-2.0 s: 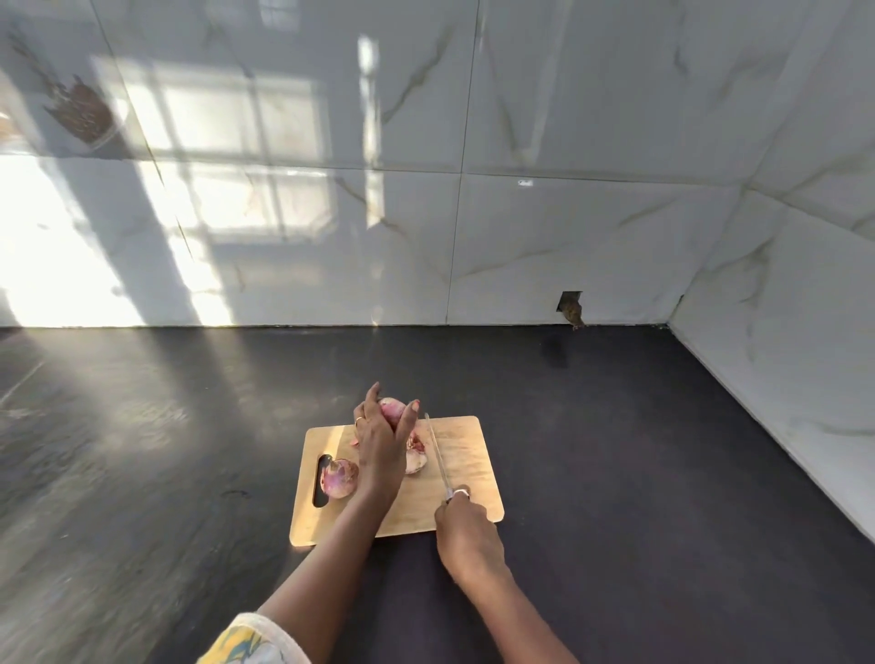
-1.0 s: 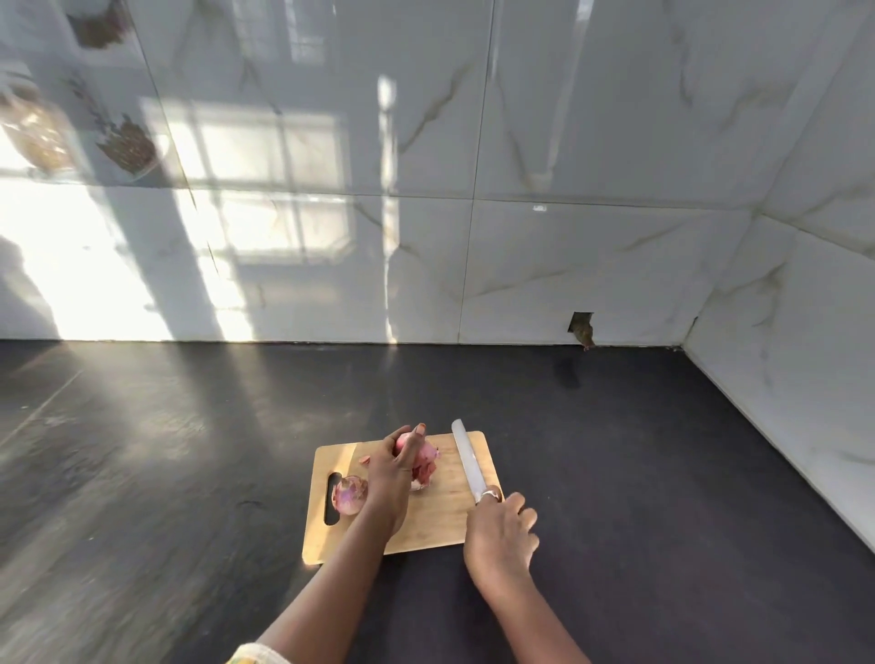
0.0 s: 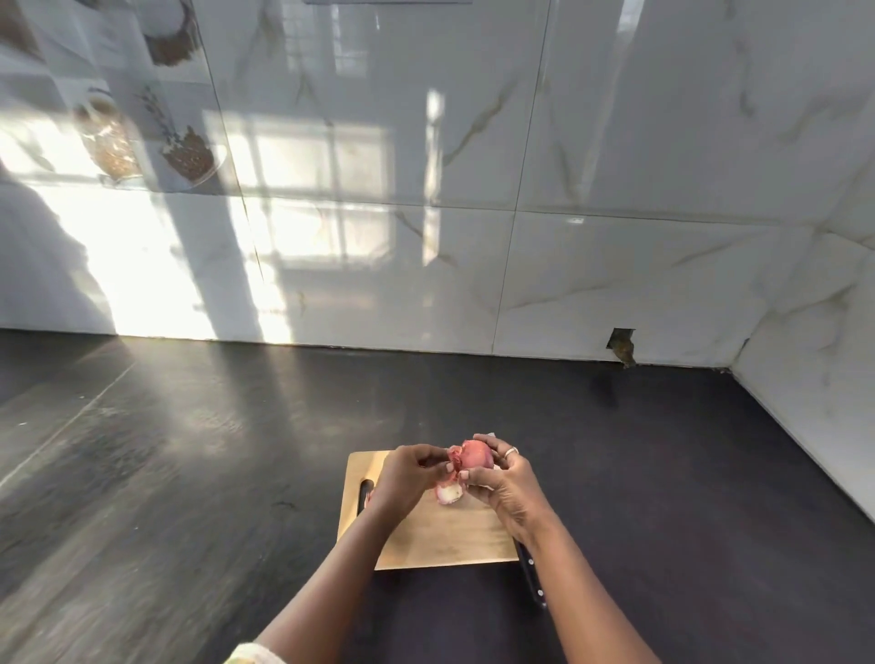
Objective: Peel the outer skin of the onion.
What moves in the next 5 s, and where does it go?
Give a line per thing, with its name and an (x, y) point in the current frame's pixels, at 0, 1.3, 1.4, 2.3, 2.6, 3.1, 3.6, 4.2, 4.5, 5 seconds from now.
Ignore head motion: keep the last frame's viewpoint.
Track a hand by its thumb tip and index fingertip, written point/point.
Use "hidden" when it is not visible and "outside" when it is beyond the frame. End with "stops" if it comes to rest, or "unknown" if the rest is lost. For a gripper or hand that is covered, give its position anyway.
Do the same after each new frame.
left hand: (452, 471)/(454, 459) (469, 456)/(472, 447) (455, 451)/(462, 445) (471, 468)/(472, 449) (444, 454)/(449, 451) (436, 442)/(451, 439) (473, 461)/(471, 440) (472, 455)/(474, 439) (455, 451)/(464, 438) (461, 452)/(461, 439)
right hand: (456, 480)/(470, 442) (464, 474)/(478, 441) (462, 475)/(476, 443) (453, 483)/(469, 446) (450, 489)/(480, 444) (468, 489)/(486, 444) (473, 481)/(487, 437) (465, 478)/(483, 436) stops

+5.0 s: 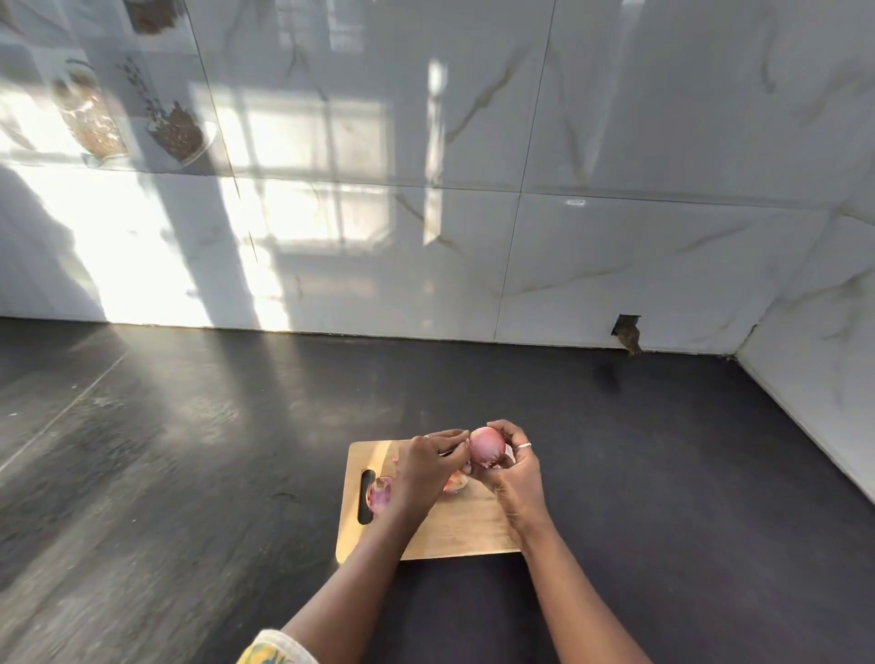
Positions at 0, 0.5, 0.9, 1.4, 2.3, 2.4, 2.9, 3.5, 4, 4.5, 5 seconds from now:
left hand: (464, 443)/(465, 429) (479, 447)/(469, 433) (465, 445)/(463, 436) (429, 432)/(434, 434) (469, 451)/(469, 430) (465, 448)/(467, 429) (445, 437)/(441, 435) (430, 439)/(440, 430) (469, 453)/(465, 433) (460, 441)/(463, 433) (451, 441)/(450, 436)
right hand: (457, 472)/(483, 430) (458, 472)/(486, 428) (458, 474)/(488, 430) (465, 467)/(490, 428) (475, 452)/(488, 439) (476, 451)/(488, 439) (489, 443)/(484, 434) (496, 436)/(482, 433) (490, 438)/(481, 432) (490, 436)/(486, 432) (463, 457)/(485, 439)

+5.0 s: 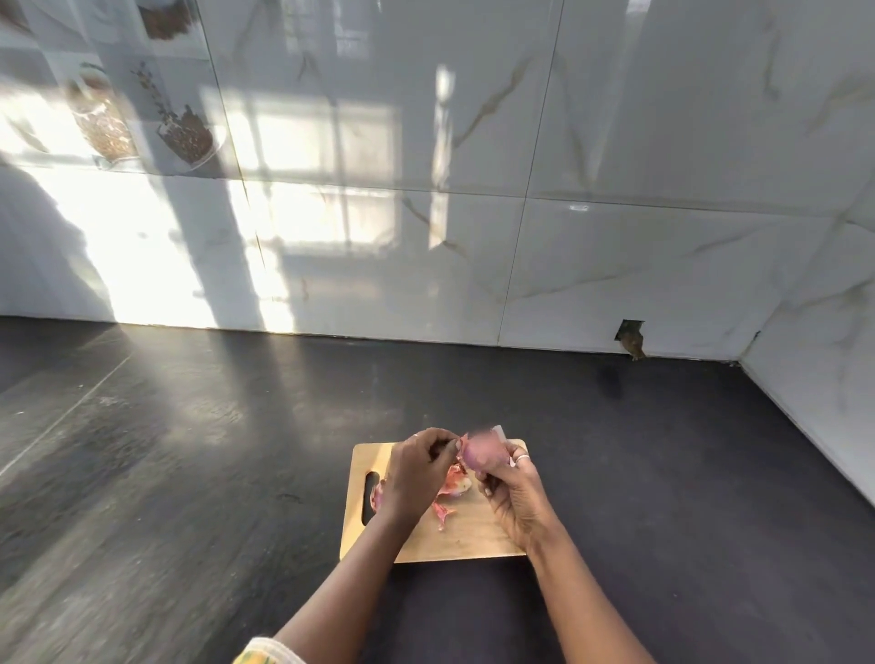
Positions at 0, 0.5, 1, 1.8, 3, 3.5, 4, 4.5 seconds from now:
left hand: (455, 443)/(455, 439) (436, 448)/(449, 438) (473, 452)/(468, 433) (460, 447)/(461, 436) (426, 428)/(427, 440) (436, 451)/(435, 457) (456, 441)/(460, 433) (474, 458)/(483, 455)
right hand: (468, 459)/(489, 442) (500, 446)/(475, 446) (490, 445)/(481, 440) (480, 452)/(482, 435) (492, 445)/(488, 430) (504, 437)/(491, 433) (470, 468)/(481, 447) (467, 487)/(486, 461)

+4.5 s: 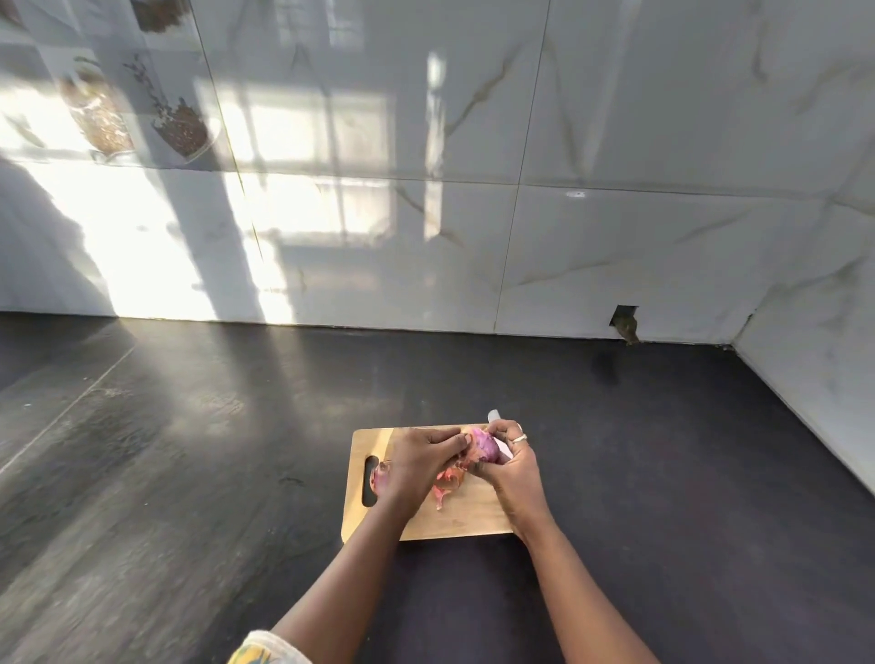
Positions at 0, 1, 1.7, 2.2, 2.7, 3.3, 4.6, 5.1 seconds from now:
left hand: (469, 439)/(478, 436) (470, 437)/(474, 428) (461, 448)/(463, 430) (448, 436)/(452, 432) (441, 432)/(450, 433) (451, 428)/(444, 421) (458, 447)/(457, 448) (452, 436)/(450, 446)
right hand: (463, 467)/(481, 442) (468, 471)/(470, 427) (475, 444)/(469, 436) (472, 440)/(459, 441) (489, 428)/(484, 413) (490, 427)/(475, 428) (475, 438)/(470, 442) (477, 441)/(472, 446)

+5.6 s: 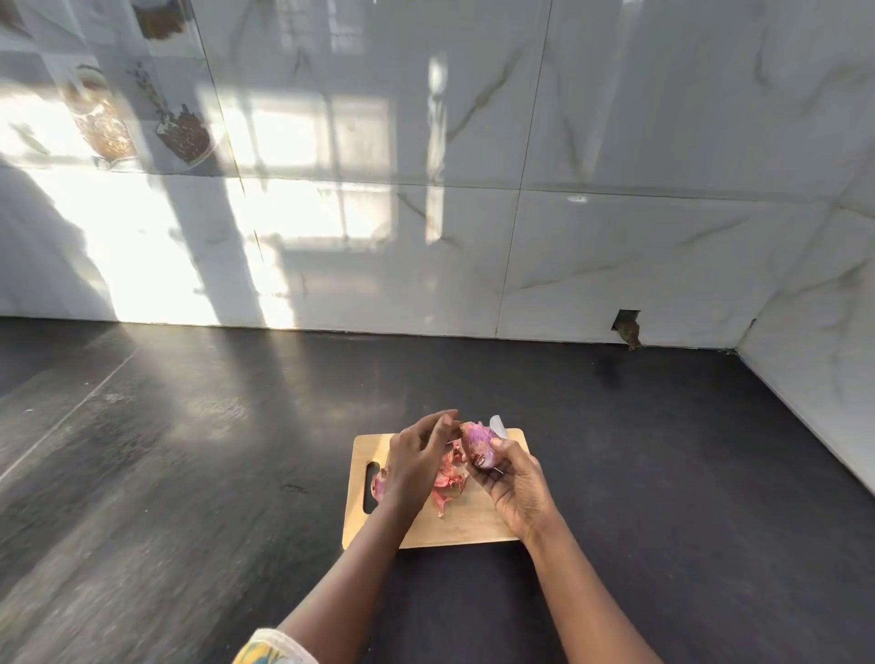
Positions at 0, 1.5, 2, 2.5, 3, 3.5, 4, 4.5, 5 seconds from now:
red onion: (479, 445) (480, 449) (482, 447) (484, 444) (483, 444) (480, 452) (479, 455) (484, 450) (495, 450)
left hand: (450, 420)/(456, 413) (474, 443)/(470, 431) (456, 437)/(454, 437) (444, 436)/(441, 441) (442, 430)/(437, 436) (459, 449)/(474, 419) (447, 436)/(455, 435) (437, 437)/(452, 437) (438, 442)/(449, 428)
right hand: (488, 442)/(482, 429) (478, 452)/(482, 440) (488, 449)/(482, 425) (497, 441)/(475, 437) (495, 443)/(475, 436) (487, 432)/(483, 418) (480, 437)/(467, 447) (495, 427)/(472, 434) (499, 435)/(487, 417)

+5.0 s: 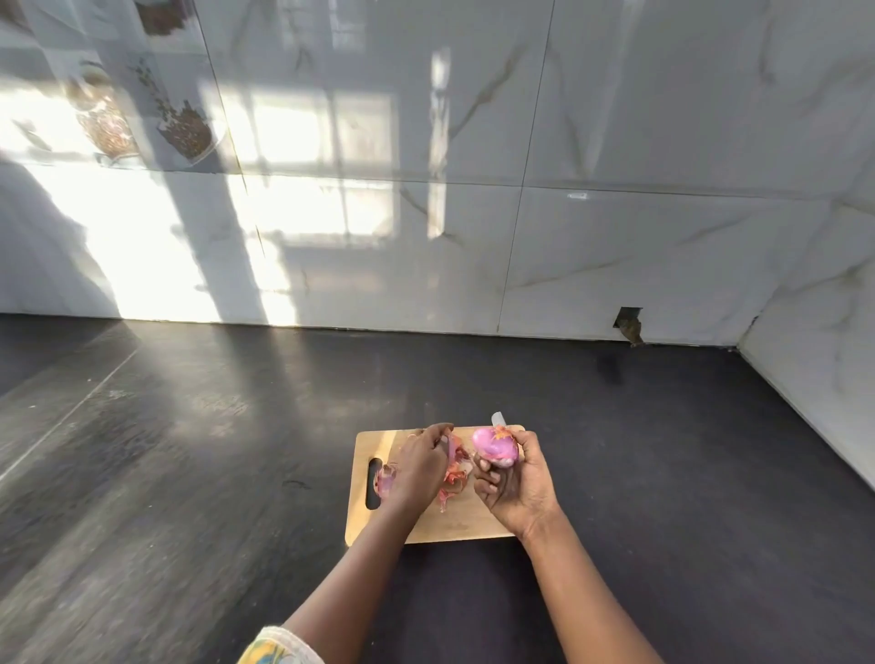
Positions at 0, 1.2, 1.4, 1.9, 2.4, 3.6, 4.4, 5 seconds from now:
red onion: (498, 446) (485, 443) (483, 445) (483, 438) (482, 438) (489, 436) (485, 437) (480, 434)
left hand: (440, 438)/(452, 424) (468, 445)/(475, 424) (466, 446)/(472, 426) (461, 439)/(466, 419) (461, 441)/(463, 428) (466, 431)/(462, 423) (463, 431)/(458, 430) (458, 431)/(472, 442)
right hand: (501, 431)/(489, 413) (482, 437)/(486, 424) (477, 442)/(487, 428) (476, 440)/(479, 419) (480, 438)/(479, 420) (473, 445)/(492, 416) (469, 453)/(481, 421) (489, 434)/(482, 414)

